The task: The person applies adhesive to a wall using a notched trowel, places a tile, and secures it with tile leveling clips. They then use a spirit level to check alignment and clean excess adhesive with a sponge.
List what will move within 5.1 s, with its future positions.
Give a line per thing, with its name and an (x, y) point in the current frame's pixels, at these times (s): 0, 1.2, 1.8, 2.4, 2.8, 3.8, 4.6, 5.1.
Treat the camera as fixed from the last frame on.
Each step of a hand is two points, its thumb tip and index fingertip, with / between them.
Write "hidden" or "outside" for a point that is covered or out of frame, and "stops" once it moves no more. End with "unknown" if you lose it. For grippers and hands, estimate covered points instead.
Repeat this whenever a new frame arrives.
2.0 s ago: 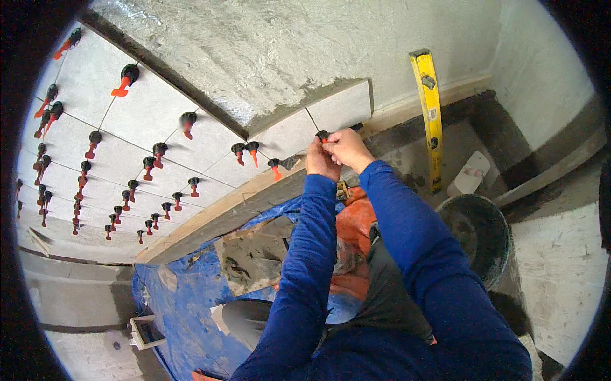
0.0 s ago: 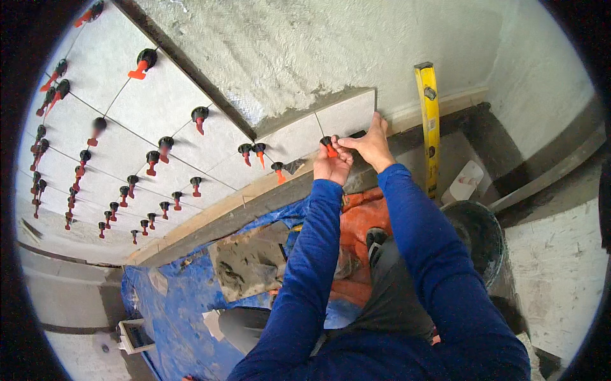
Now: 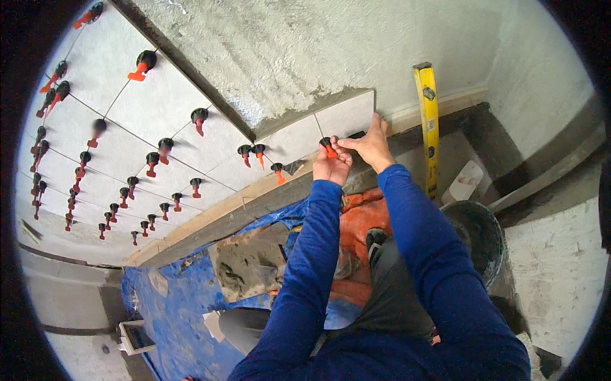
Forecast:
right hand: (341, 143)/(377, 114) (338, 144)/(359, 121) (331, 147)/(343, 146) (327, 154)/(335, 153) (326, 152)/(334, 156) (325, 151)/(334, 148) (361, 128)/(376, 116) (358, 129)/(375, 111)

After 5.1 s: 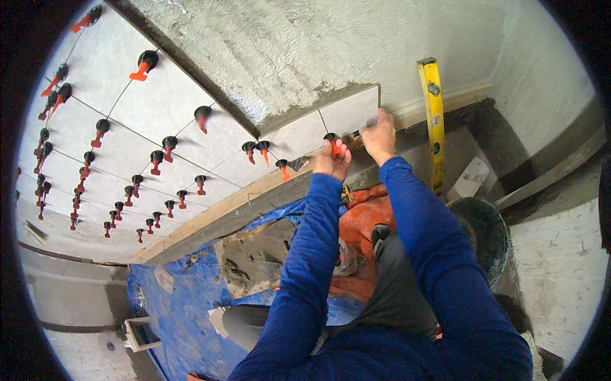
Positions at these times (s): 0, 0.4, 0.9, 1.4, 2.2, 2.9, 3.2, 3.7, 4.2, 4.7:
black and orange tile leveling clip: hidden hidden hidden hidden hidden hidden hidden hidden (325, 252) (315, 242)
left hand: (323, 140)/(332, 140) (321, 140)/(332, 140) (326, 134)/(333, 140) (327, 134)/(332, 142) (325, 138)/(329, 143) (319, 125)/(314, 112) (330, 235)/(324, 234) (342, 255)/(335, 249) (325, 250)/(320, 250) (307, 237)/(310, 237)
right hand: (363, 127)/(380, 108) (360, 129)/(380, 109) (329, 147)/(336, 153) (332, 150)/(329, 157) (364, 127)/(372, 114) (361, 128)/(374, 113) (363, 126)/(377, 113) (371, 113)/(386, 91) (324, 146)/(325, 131) (330, 247)/(311, 233)

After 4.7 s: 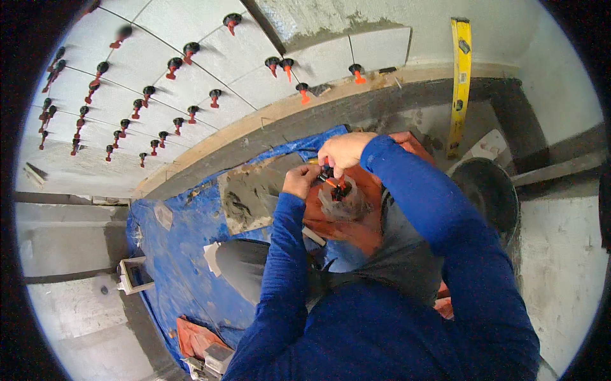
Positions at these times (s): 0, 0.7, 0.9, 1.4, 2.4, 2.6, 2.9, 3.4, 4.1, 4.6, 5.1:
black and orange tile leveling clip: (326, 173) (321, 127) (343, 81) (356, 52) (351, 50) (352, 50) (350, 50) (348, 50) (348, 52) stops
left hand: (317, 168)/(320, 170) (308, 133)/(311, 124) (341, 110)/(331, 97) (346, 116)/(344, 111) (337, 106)/(343, 105) (334, 71)/(350, 76) (339, 48)/(358, 50) (349, 45)/(349, 55) (339, 51)/(354, 54) (344, 46)/(350, 54) (338, 51)/(351, 54)
right hand: (342, 178)/(323, 163) (330, 135)/(339, 137) (349, 90)/(351, 94) (363, 61)/(365, 60) (352, 54)/(352, 65) (354, 54)/(350, 64) (351, 55)/(348, 65) (352, 57)/(350, 66) (350, 58)/(347, 67) (388, 42)/(413, 35) (377, 48)/(412, 35)

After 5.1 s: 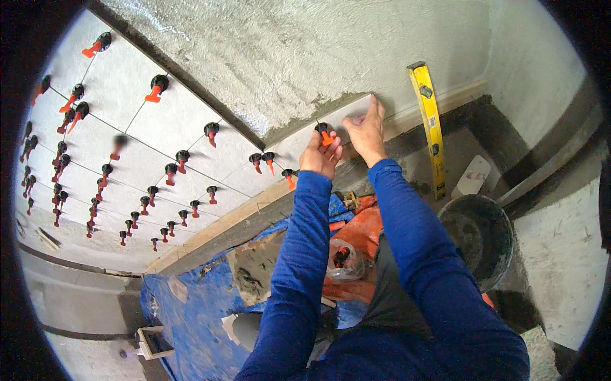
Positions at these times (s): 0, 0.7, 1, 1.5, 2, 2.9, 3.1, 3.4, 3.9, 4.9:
right hand: (347, 119)/(376, 96) (328, 143)/(346, 119) (328, 145)/(344, 119) (325, 148)/(341, 121) (324, 141)/(344, 102) (321, 138)/(341, 105) (322, 139)/(340, 105) (322, 139)/(339, 109) (325, 139)/(338, 108) (327, 139)/(335, 107)

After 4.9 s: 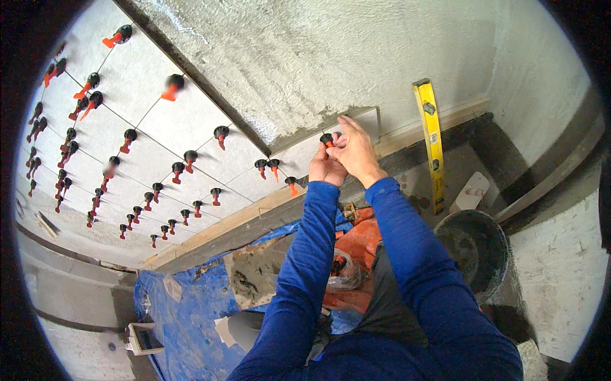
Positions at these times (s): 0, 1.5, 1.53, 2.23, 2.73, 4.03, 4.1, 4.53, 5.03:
left hand: (318, 143)/(333, 133) (322, 137)/(323, 142) (322, 138)/(324, 143) (318, 144)/(331, 135) (316, 142)/(330, 139) (317, 137)/(330, 138) (317, 137)/(329, 138) (318, 139)/(330, 139) (320, 174)/(337, 176)
right hand: (331, 150)/(341, 118) (335, 148)/(341, 117) (335, 149)/(341, 118) (333, 147)/(341, 117) (333, 148)/(341, 116) (328, 148)/(329, 150) (330, 146)/(334, 149) (352, 128)/(379, 110) (364, 138)/(375, 131)

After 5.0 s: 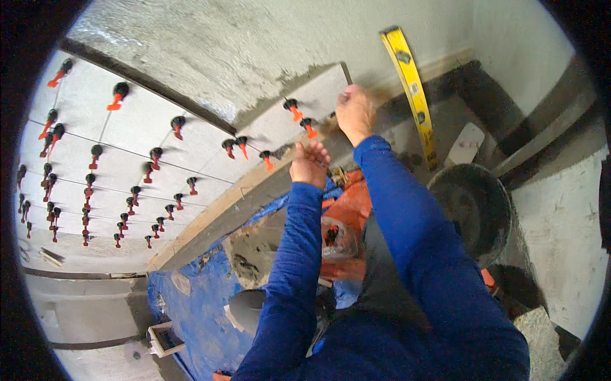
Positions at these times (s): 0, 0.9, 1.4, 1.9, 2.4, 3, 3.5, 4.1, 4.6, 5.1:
left hand: (295, 143)/(315, 142) (305, 119)/(312, 125) (307, 117)/(313, 126) (278, 108)/(303, 108) (280, 106)/(295, 101) (282, 104)/(296, 102) (276, 130)/(300, 132) (282, 257)/(276, 245) (280, 277)/(272, 261) (279, 275)/(271, 264)
right hand: (336, 98)/(348, 89) (311, 137)/(313, 147) (312, 136)/(314, 143) (296, 113)/(302, 128) (292, 114)/(294, 126) (295, 116)/(297, 121) (316, 98)/(319, 109) (362, 99)/(363, 91) (369, 92)/(375, 78) (405, 87)/(424, 72)

